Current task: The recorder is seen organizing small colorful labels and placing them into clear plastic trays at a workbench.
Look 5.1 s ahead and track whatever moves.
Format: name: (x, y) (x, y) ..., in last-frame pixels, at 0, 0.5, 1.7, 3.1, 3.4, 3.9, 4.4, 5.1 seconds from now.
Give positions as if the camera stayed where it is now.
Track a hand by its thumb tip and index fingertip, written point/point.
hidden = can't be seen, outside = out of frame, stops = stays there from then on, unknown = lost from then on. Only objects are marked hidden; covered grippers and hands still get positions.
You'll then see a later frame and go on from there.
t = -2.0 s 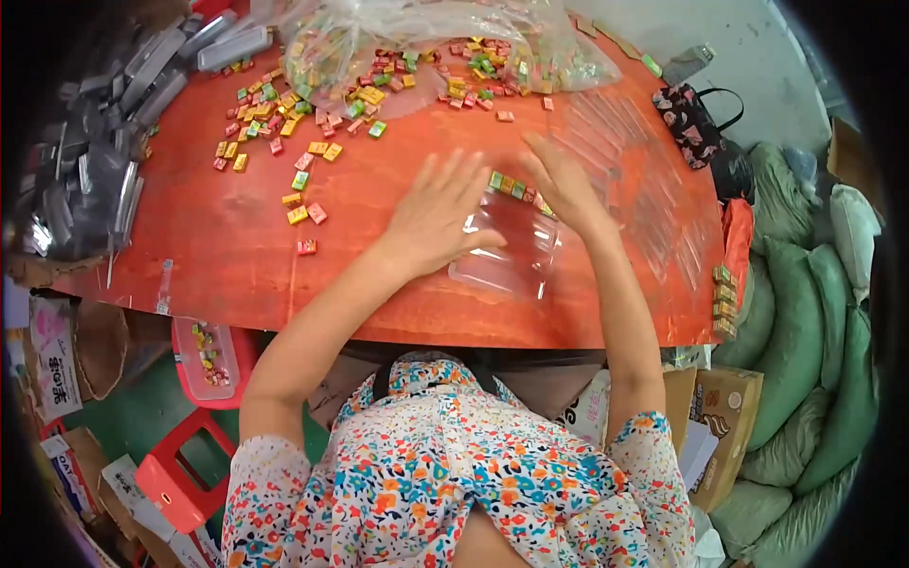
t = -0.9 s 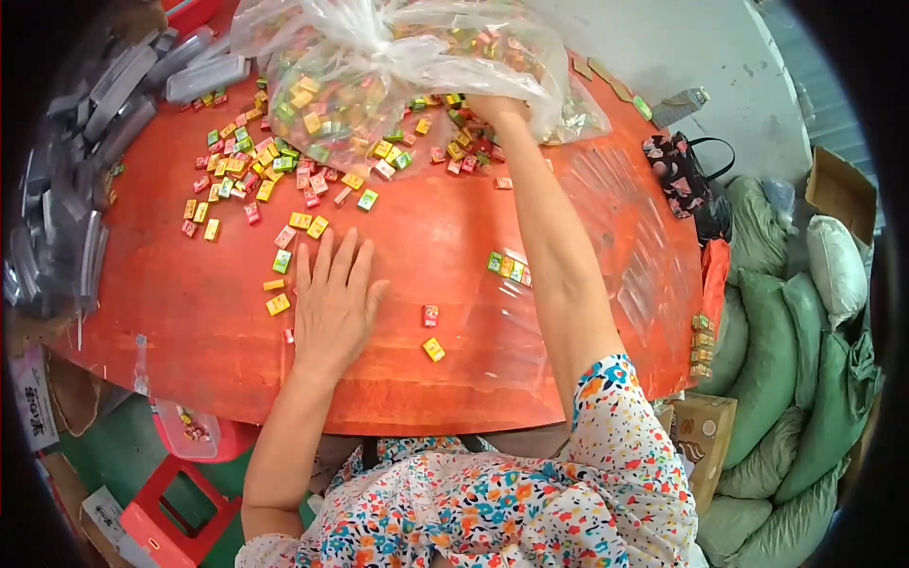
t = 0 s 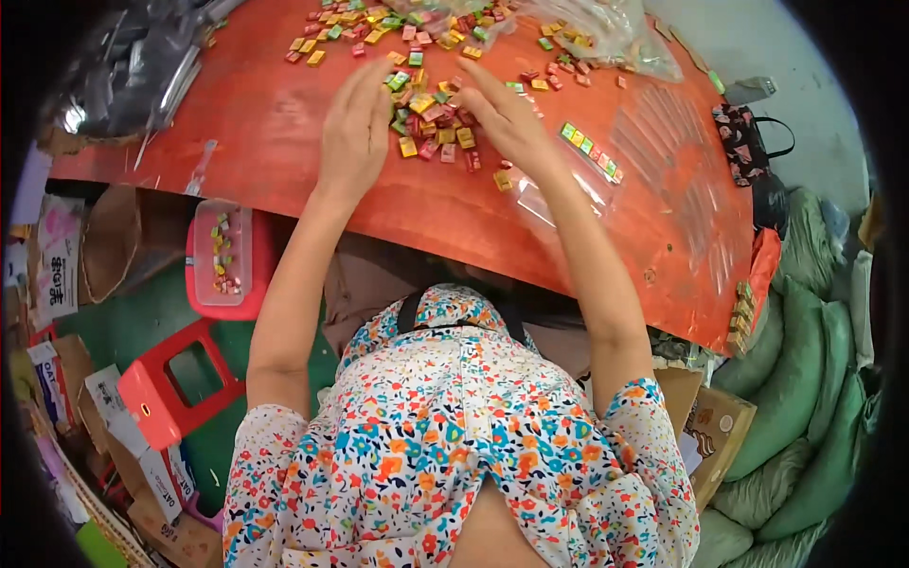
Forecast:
yellow wrapped candy: hidden (418, 183) (418, 183) (413, 215) (404, 220) (413, 215) stops
pink wrapped candy: hidden hidden hidden (452, 175) (444, 209) (422, 213) stops
yellow wrapped candy: hidden hidden hidden hidden hidden hidden (498, 148) (494, 186)
left hand: (381, 84)/(376, 53) (406, 213)/(404, 172) (386, 211)/(386, 184) (412, 226)/(410, 206) (405, 230)/(402, 212) (416, 232)/(407, 203) (384, 194)/(377, 172) (388, 172)/(384, 152)
right hand: (424, 94)/(419, 67) (465, 179)/(450, 146) (457, 205)/(450, 185) (456, 190)/(461, 165) (462, 188)/(461, 165) (447, 230)/(439, 201) (482, 190)/(474, 167) (504, 192)/(500, 174)

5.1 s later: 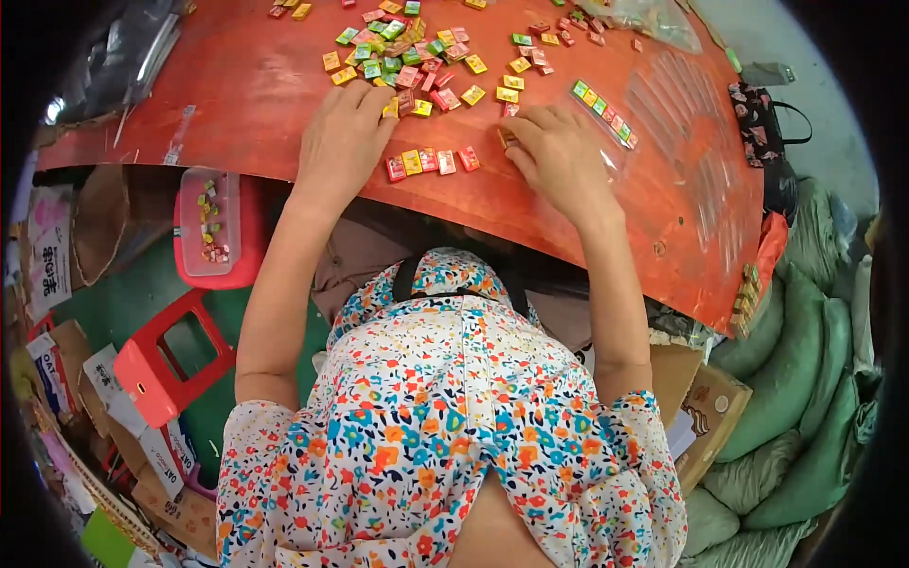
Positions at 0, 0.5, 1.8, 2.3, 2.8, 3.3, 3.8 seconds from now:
yellow wrapped candy: (506, 136) (481, 154) (477, 161) (477, 161) (460, 159) stops
left hand: (389, 118)/(384, 96) (419, 182)/(402, 134) (417, 187)/(401, 137) (420, 183)/(411, 139) (408, 185)/(399, 142) stops
right hand: (517, 144)/(513, 124) (485, 171)/(481, 142) (529, 101)/(541, 70) (509, 137)/(512, 117) (481, 169)/(479, 141) (473, 174)/(465, 135) (493, 101)/(494, 77)

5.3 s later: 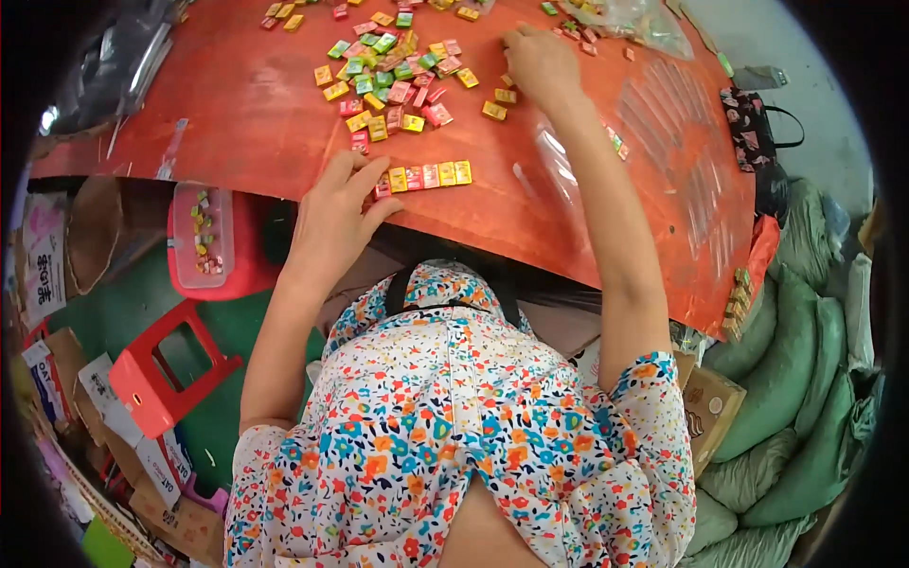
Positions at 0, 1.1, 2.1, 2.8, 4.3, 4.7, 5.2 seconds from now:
yellow wrapped candy: (398, 179) (398, 179) (398, 179) hidden (391, 187) (394, 189) (456, 161)
pink wrapped candy: (430, 176) (430, 176) (430, 176) (430, 183) (429, 183) (427, 183) (407, 190)
pink wrapped candy: (413, 177) (408, 184) (342, 178) hidden hidden hidden hidden
yellow wrapped candy: (446, 173) (446, 173) (446, 173) (446, 173) (446, 173) (443, 178) (422, 186)
yellow wrapped candy: (463, 172) (463, 172) (463, 172) (463, 172) (463, 172) (460, 174) (436, 182)
green wrapped candy: (508, 47) (472, 170) (475, 174) (477, 179) (473, 174) (474, 173) (524, 169)
left hand: (388, 208)/(375, 169) (425, 202)/(416, 154) (346, 189)/(333, 163) (436, 196)/(431, 168) (382, 205)/(377, 175) (401, 197)/(389, 158) (420, 199)/(410, 168)
right hand: (496, 57)/(499, 45) (482, 162)/(478, 152) (482, 162)/(481, 157) (486, 164)/(483, 160) (485, 158)/(482, 155) (486, 162)/(482, 154) (463, 191)/(458, 161)

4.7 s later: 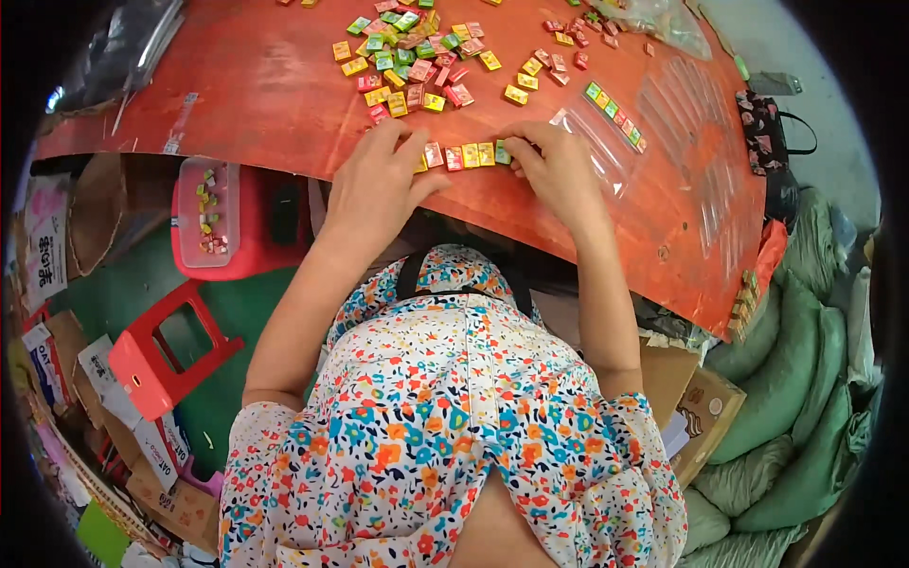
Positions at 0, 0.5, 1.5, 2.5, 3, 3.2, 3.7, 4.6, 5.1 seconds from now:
yellow wrapped candy: (420, 162) (483, 138) (581, 111) stops
pink wrapped candy: (453, 159) (431, 165) (601, 131) stops
yellow wrapped candy: (470, 155) (448, 161) (611, 141) stops
yellow wrapped candy: (486, 153) (463, 159) (620, 151) stops
green wrapped candy: (503, 152) (550, 153) (632, 161) (628, 156) stops
yellow wrapped candy: hidden hidden hidden hidden hidden hidden hidden (504, 87) (480, 105)
left hand: (425, 172)/(415, 131) (444, 175)/(436, 143) (558, 123)/(575, 93) (564, 176)/(569, 140) (559, 177)/(562, 134) (556, 174)/(561, 132) (564, 173)/(566, 133) (426, 102)/(428, 63) (446, 112)/(442, 95)
right hand: (512, 143)/(508, 136) (488, 171)/(484, 139) (619, 167)/(628, 156) (552, 71)/(554, 55) (621, 170)/(625, 149) (624, 164)/(630, 156) (633, 160)/(633, 154) (517, 59)/(520, 35) (486, 113)/(491, 94)

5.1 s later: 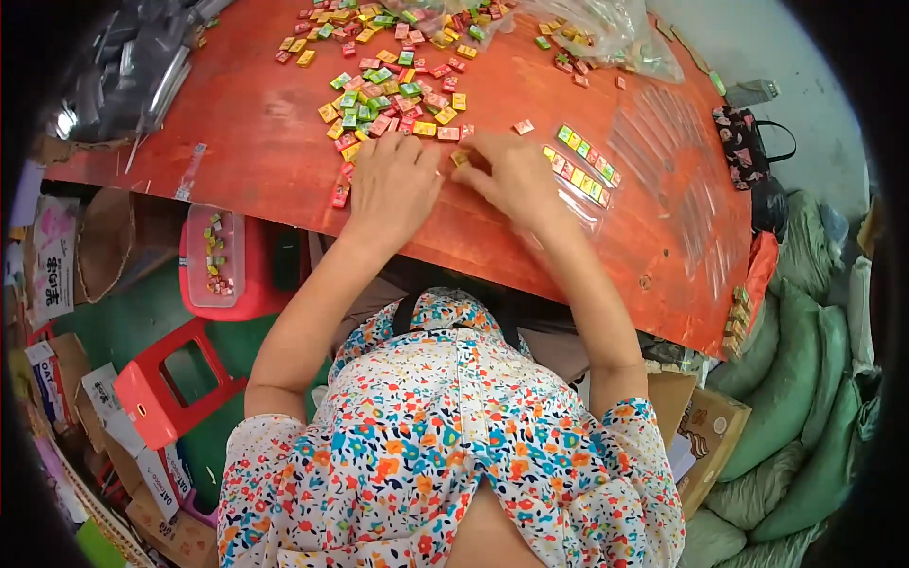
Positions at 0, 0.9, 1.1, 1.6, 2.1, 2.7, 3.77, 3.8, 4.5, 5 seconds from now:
pink wrapped candy: (447, 133) (447, 133) (441, 191) (437, 198) stops
yellow wrapped candy: (460, 158) (457, 160) (456, 173) (448, 191) stops
pink wrapped candy: hidden (456, 134) (456, 134) (456, 134) (454, 133) (450, 132) (483, 183) (482, 183) (475, 188) (475, 188)
red wrapped candy: hidden hidden hidden hidden hidden (387, 154) (408, 204) (409, 204) (403, 205) (402, 206)
yellow wrapped candy: hidden hidden hidden hidden hidden hidden (498, 150) (498, 150) (497, 159) (490, 183)
left hand: (430, 167)/(425, 151) (419, 154)/(413, 149) (424, 197)/(407, 196) (449, 218)/(423, 191) (394, 161)/(387, 146) (397, 159)/(384, 141) (417, 218)/(407, 184) stops
right hand: (467, 164)/(470, 146) (482, 165)/(461, 143) (481, 180)/(453, 158) (467, 199)/(452, 177) (414, 140)/(408, 118) (441, 130)/(431, 114) (491, 192)/(489, 167) (488, 195)/(488, 168) (505, 155)/(499, 133) (490, 190)/(495, 169)

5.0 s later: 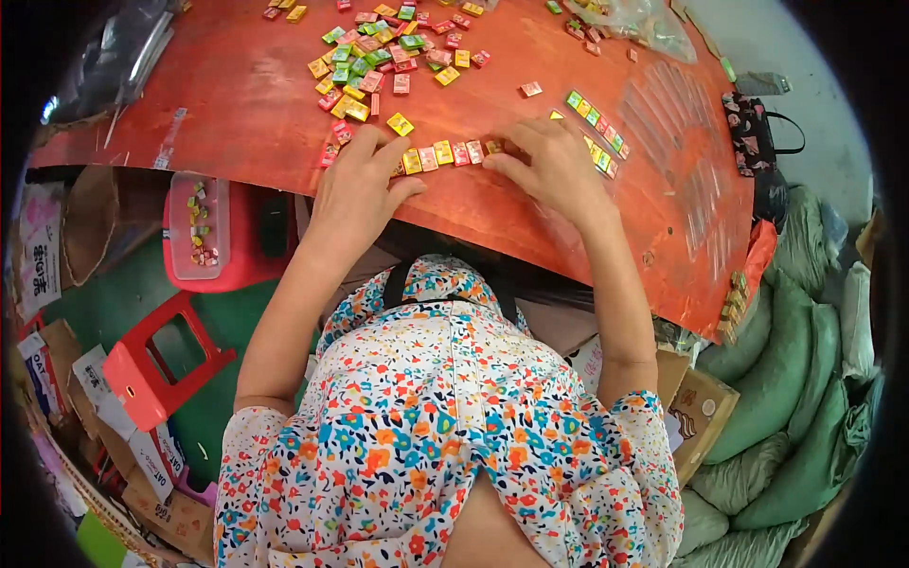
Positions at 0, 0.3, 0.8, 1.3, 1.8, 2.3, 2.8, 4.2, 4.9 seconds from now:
pink wrapped candy: (428, 158) (425, 158) (530, 134) (569, 169) (574, 168) (579, 166) stops
yellow wrapped candy: (443, 152) (441, 153) (546, 137) (582, 176) (586, 174) (590, 173) stops
yellow wrapped candy: (412, 160) (411, 164) (513, 131) (558, 163) (564, 160) (570, 158) stops
red wrapped candy: (460, 153) (458, 154) (560, 147) (590, 186) (594, 183) (598, 181) stops
pink wrapped candy: (474, 151) (474, 151) (539, 171) (593, 192) (598, 190) (603, 188) stops
red wrapped candy: (396, 168) hidden hidden hidden hidden hidden hidden hidden (563, 144)
yellow wrapped candy: (493, 146) (492, 148) (585, 156) (607, 198) (610, 197) stops
left hand: (415, 187)/(402, 142) (419, 185)/(407, 143) (491, 144)/(484, 124) (548, 173)/(553, 154) (544, 229)/(576, 154) (554, 246)/(577, 158) (399, 153)/(362, 77) (452, 175)/(437, 144) (426, 175)/(410, 157)
right hand: (492, 154)/(498, 132) (491, 160)/(492, 123) (541, 151)/(540, 125) (583, 197)/(595, 177) (558, 209)/(585, 164) (550, 228)/(582, 172) (456, 114)/(464, 58) (467, 158)/(481, 143) (455, 134)/(454, 110)

